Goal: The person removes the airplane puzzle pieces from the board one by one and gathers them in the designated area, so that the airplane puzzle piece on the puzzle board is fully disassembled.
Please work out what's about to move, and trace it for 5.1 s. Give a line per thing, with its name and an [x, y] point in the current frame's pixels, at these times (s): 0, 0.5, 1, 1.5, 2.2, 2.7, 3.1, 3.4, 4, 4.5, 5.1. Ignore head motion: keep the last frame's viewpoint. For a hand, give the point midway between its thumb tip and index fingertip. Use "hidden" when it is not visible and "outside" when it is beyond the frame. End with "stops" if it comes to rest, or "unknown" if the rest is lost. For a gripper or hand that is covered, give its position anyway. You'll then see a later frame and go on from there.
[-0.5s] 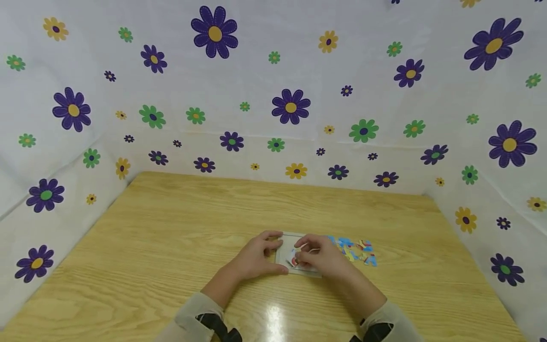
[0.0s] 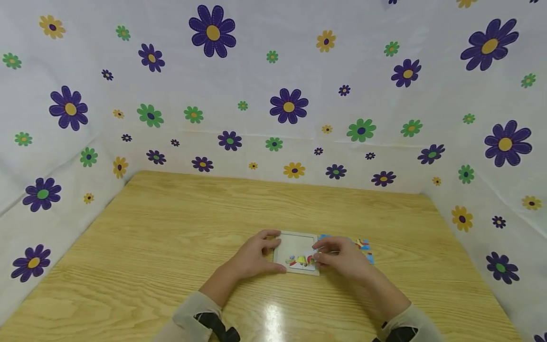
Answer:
white puzzle piece with red patch: [313, 259] [327, 269] [326, 270] hidden hidden hidden hidden hidden [326, 270] stops
red, yellow and white puzzle piece: [296, 261] [296, 261] [296, 261] [296, 261] [295, 262] [297, 261] [311, 261] [323, 264] [346, 269] [348, 270] hidden
right hand: [313, 250] [327, 259] [326, 266] [318, 260] [298, 260] [305, 256] [318, 256] [328, 257] [348, 264] [348, 266] [317, 258]

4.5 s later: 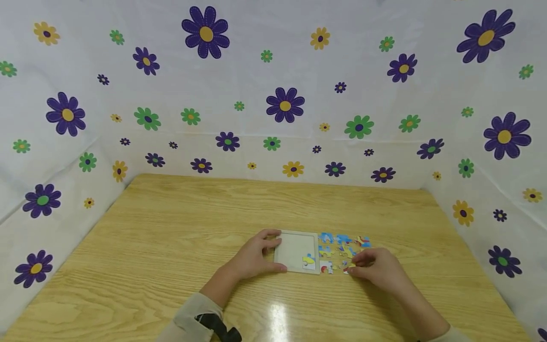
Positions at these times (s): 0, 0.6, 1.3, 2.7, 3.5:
yellow and white corner puzzle piece: [309, 260] [309, 260] [311, 262] [339, 258] [370, 270]
right hand: [348, 264] [317, 257] [306, 260] [340, 254] [367, 265]

